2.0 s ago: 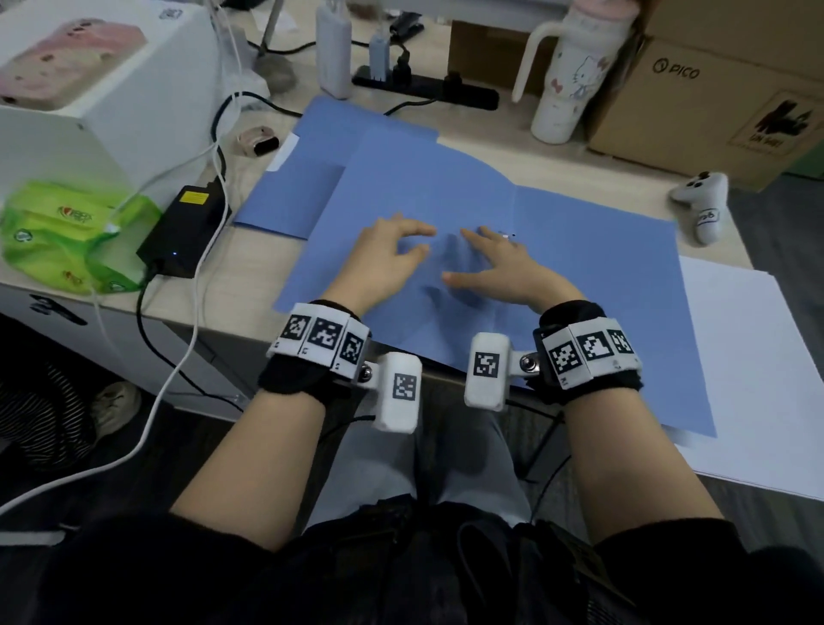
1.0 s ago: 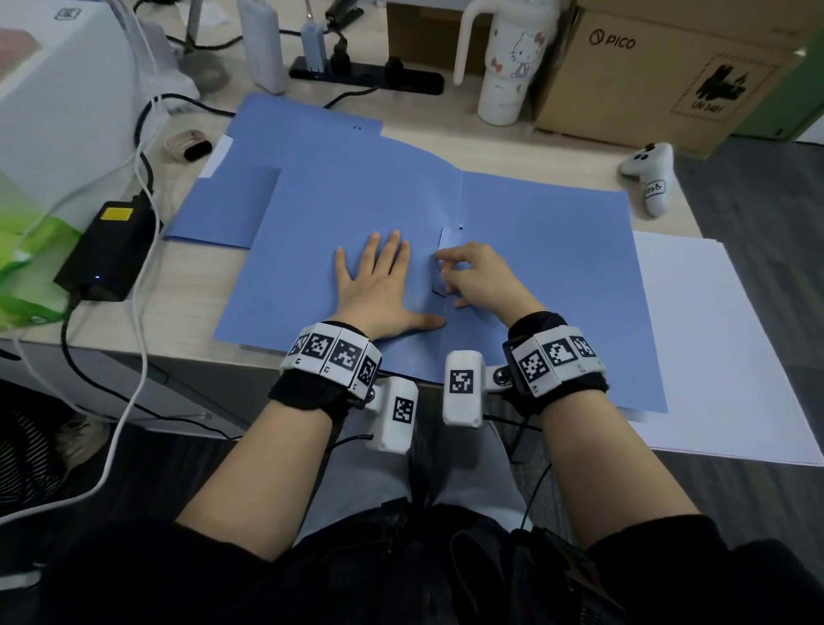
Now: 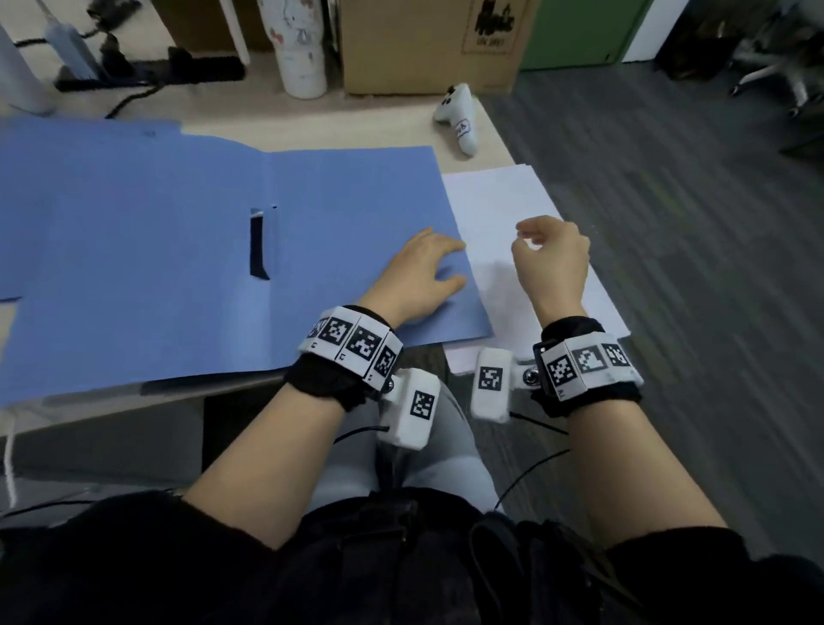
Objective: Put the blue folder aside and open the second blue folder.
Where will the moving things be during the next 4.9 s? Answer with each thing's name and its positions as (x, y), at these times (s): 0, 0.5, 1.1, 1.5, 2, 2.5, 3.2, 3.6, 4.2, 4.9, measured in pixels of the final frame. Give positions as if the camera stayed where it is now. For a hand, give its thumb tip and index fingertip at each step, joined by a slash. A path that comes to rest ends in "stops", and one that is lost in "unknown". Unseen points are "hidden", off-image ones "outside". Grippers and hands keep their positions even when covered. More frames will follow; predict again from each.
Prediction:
white paper sheets: (502, 251) (522, 244) (513, 222) (509, 224) (511, 231) (515, 223) (559, 114) (449, 91) (384, 125) (365, 137)
left hand: (458, 276)/(457, 240) (495, 275)/(500, 261) (509, 242)/(518, 248) (504, 246)/(510, 248) (504, 252)/(506, 253) (507, 239)/(515, 250) (439, 211)/(440, 201) (334, 144)/(346, 134) (266, 193)/(281, 200) (262, 198)/(281, 191)
right hand: (520, 242)/(514, 228) (543, 270)/(575, 270) (516, 245)/(517, 235) (501, 254)/(513, 233) (538, 249)/(534, 213) (499, 266)/(530, 270) (644, 135)/(634, 86) (561, 124)/(566, 76) (425, 206)/(435, 197) (411, 205)/(420, 197)

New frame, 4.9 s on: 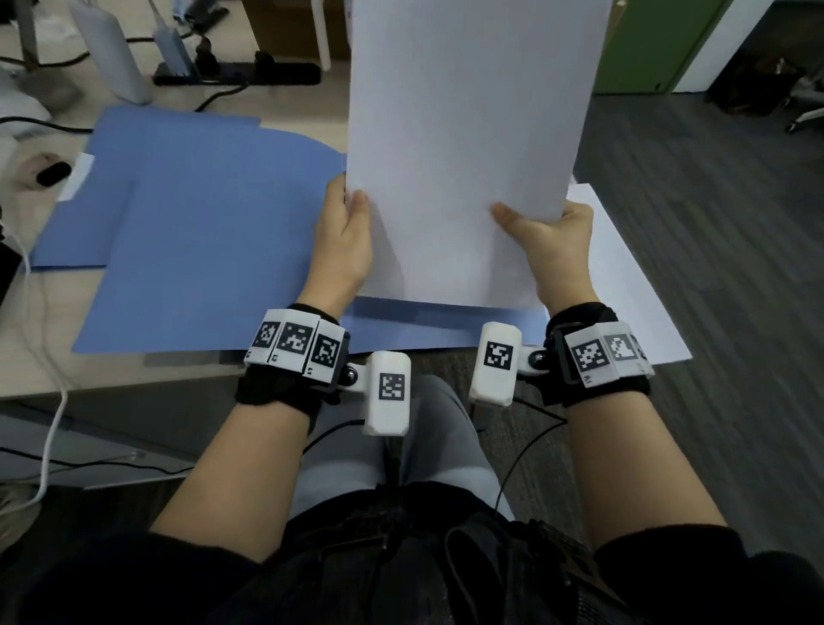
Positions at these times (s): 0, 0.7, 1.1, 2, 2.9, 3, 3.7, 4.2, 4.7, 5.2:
blue folder: (277, 245) (277, 245) (294, 218) (256, 239) (134, 284) (120, 284) (309, 232) (441, 248) (451, 253) (441, 218)
white paper sheets: (463, 142) (429, 235) (427, 236) (424, 237) (421, 248) (421, 248) (421, 248) (421, 248) hidden hidden
left hand: (354, 192)/(369, 187) (311, 263)/(339, 233) (317, 271)/(344, 237) (343, 264)/(361, 250) (63, 248)/(78, 223) (66, 231)/(82, 206) (348, 242)/(369, 225) (383, 256)/(352, 249) (372, 263)/(367, 248) (348, 231)/(333, 209)
right hand: (491, 210)/(501, 203) (460, 260)/(483, 259) (460, 266)/(484, 269) (359, 275)/(347, 256) (283, 275)/(324, 268) (275, 273)/(313, 268) (408, 200)/(382, 207) (535, 210)/(528, 229) (507, 286)/(519, 262) (504, 244)/(502, 238)

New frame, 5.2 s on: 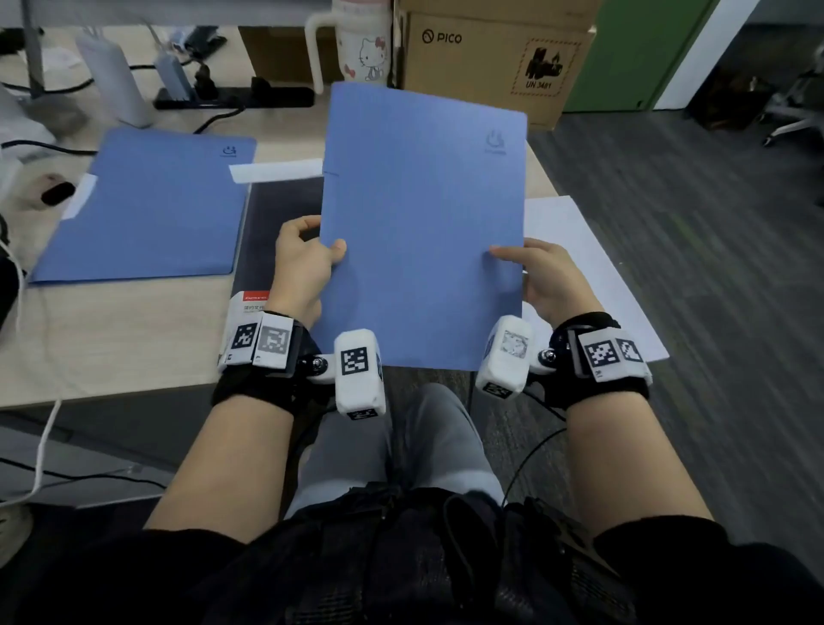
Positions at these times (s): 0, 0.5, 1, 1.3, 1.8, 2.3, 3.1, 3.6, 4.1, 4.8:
blue folder: (422, 225) (425, 218) (418, 205) (418, 190) (414, 200) (404, 199) (313, 242) (202, 219) (155, 197) (160, 200)
left hand: (340, 242)/(326, 222) (292, 181)/(296, 183) (268, 151)/(254, 191) (275, 155)/(277, 190) (288, 174)/(298, 182) (288, 162)/(319, 181) (199, 272)/(213, 252) (87, 242)/(98, 233) (43, 215)/(72, 211) (60, 227)/(78, 231)
right hand: (488, 252)/(486, 247) (480, 236)/(482, 221) (473, 229)/(473, 213) (470, 221)/(470, 206) (462, 226)/(463, 207) (452, 226)/(455, 206) (377, 230)/(367, 216) (272, 224)/(265, 212) (166, 187)/(221, 172) (181, 202)/(214, 175)

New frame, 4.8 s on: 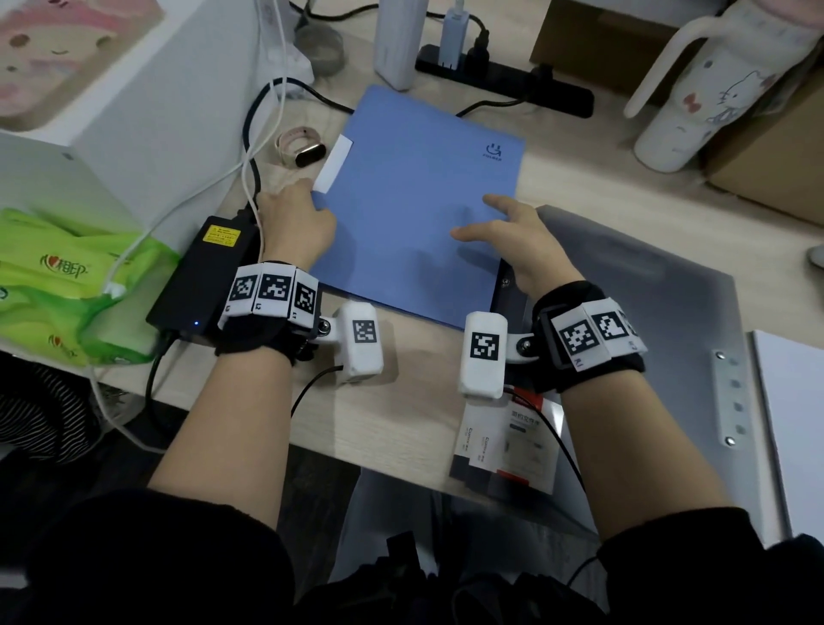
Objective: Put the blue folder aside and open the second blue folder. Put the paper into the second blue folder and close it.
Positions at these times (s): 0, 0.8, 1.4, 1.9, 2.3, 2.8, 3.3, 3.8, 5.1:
blue folder: (415, 204) (381, 176) stops
translucent gray clip folder: (637, 322) (637, 322) (625, 384) (645, 397) (682, 410) (760, 423) (765, 456) (810, 450) (660, 423)
left hand: (320, 214)/(324, 213) (487, 280)/(487, 246) (545, 373)/(514, 321) (568, 403)/(531, 336) (594, 390)/(592, 328) (637, 394)/(624, 327) (638, 408)/(623, 353) (630, 409)/(621, 358) (353, 320)/(398, 324)
right hand: (453, 228)/(485, 195) (560, 287)/(556, 260) (705, 404)/(742, 364) (727, 446)/(751, 412) (777, 459)/(797, 426) outside outside outside (433, 353)/(443, 289)

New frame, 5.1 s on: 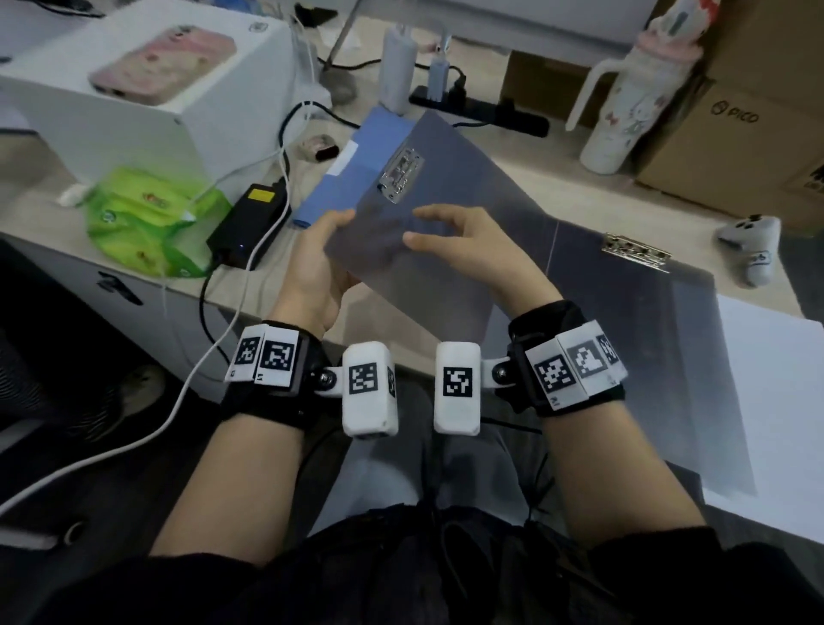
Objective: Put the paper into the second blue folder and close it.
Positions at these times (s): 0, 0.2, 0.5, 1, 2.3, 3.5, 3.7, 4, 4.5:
translucent gray clip folder: (554, 283) (544, 288) (546, 291) (548, 294) (551, 307) (504, 328) (505, 330) stops
left hand: (352, 214)/(381, 217) (338, 257)/(358, 247) (335, 286)/(348, 278) (354, 263)/(361, 263) (383, 205)/(391, 227) (609, 230)/(607, 232) (606, 235)/(603, 234) (614, 230)/(613, 226) (693, 232)/(680, 246)
right hand: (403, 234)/(414, 208) (401, 244)/(413, 220) (438, 261)/(475, 219) (442, 290)/(489, 236) (438, 293)/(490, 235) (598, 293)/(672, 266) (598, 292)/(673, 266) (598, 293)/(673, 267) (619, 297)/(670, 268)

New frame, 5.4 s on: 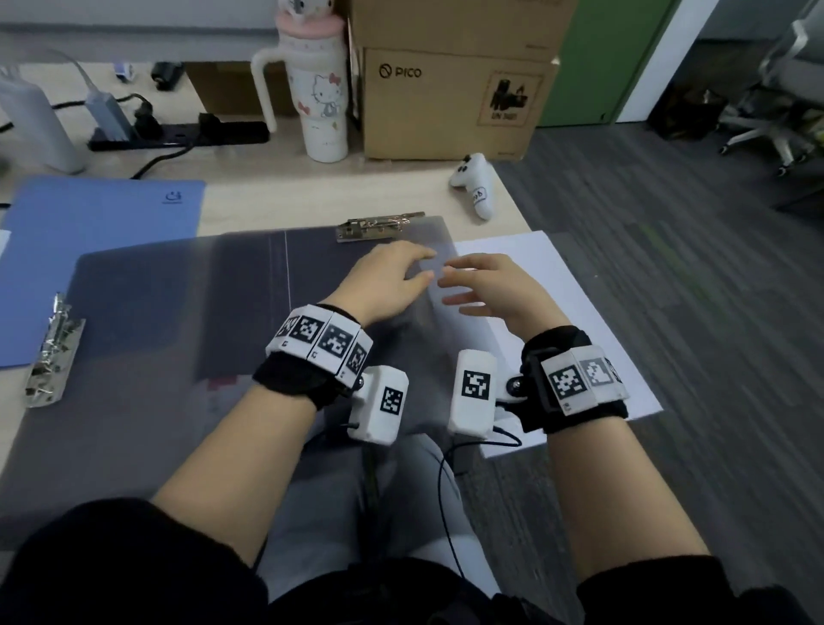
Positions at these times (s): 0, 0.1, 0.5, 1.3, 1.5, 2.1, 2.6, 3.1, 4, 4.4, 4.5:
white paper sheets: (566, 309) (566, 309) (540, 329) (535, 308) (536, 308) (543, 317) (544, 311) (536, 166) (418, 184) (392, 314) (395, 328)
left hand: (429, 271)/(434, 250) (454, 303)/(461, 283) (528, 361)/(525, 333) (571, 313)/(557, 335) (552, 325)/(537, 345) (539, 328)/(535, 298) (527, 302)/(525, 308) (423, 240)/(435, 248) (286, 232)/(304, 260) (294, 324)/(315, 284) (298, 336)/(325, 304)
right hand: (442, 273)/(441, 267) (470, 290)/(465, 282) (592, 342)/(602, 325) (536, 343)/(551, 324) (570, 325)/(577, 315) (595, 331)/(589, 324) (614, 342)/(596, 333) (655, 221)/(639, 166) (477, 247)/(483, 244) (487, 302)/(479, 270) (487, 315)/(476, 285)

